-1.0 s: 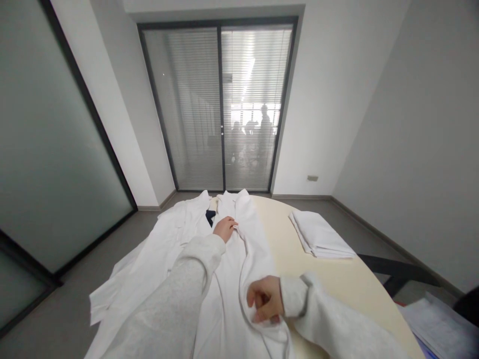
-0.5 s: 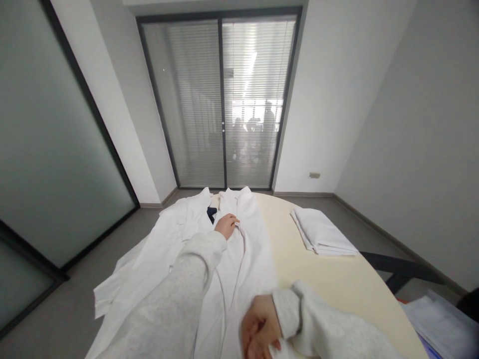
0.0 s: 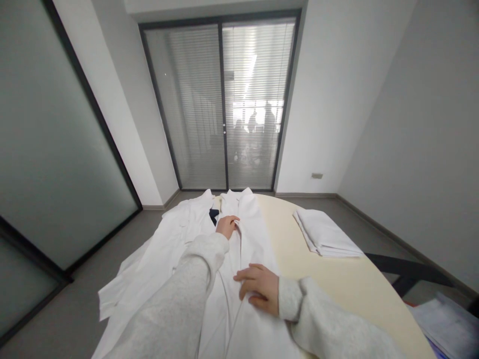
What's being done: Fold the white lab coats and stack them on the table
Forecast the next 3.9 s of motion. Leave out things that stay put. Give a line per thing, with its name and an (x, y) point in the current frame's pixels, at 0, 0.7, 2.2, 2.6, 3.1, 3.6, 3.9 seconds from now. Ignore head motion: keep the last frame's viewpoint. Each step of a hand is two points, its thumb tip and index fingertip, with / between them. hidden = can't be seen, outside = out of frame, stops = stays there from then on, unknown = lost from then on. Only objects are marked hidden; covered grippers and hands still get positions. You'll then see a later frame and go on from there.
white lab coat: (242, 267) (244, 266) (246, 262) (249, 259) (245, 254) stops
left hand: (233, 223)/(240, 221) (237, 226)/(240, 219) (241, 224)/(236, 220) (243, 223)/(242, 214) (242, 219)/(240, 212) stops
right hand: (251, 307)/(239, 299) (240, 321)/(227, 283) (253, 232)/(257, 221) (252, 233)/(249, 222) (252, 219)/(251, 216) (250, 219)/(250, 210) (246, 235)/(246, 222)

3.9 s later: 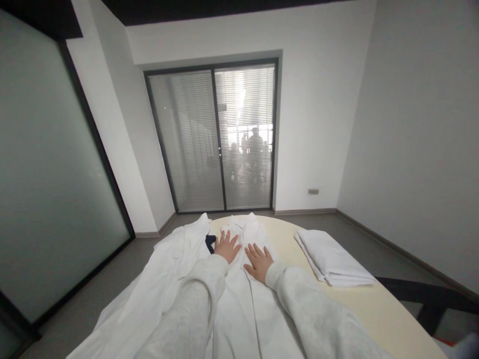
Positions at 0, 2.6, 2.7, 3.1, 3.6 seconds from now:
white lab coat: (247, 289) (256, 314) (256, 314) (258, 316) (256, 312)
left hand: (240, 246)/(236, 236) (233, 260)/(224, 266) (232, 256)/(225, 260) (229, 257)/(227, 253) (229, 252)/(229, 243)
right hand: (244, 265)/(244, 249) (270, 255)/(270, 256) (271, 256)/(270, 255) (270, 255)/(270, 256) (268, 253)/(264, 244)

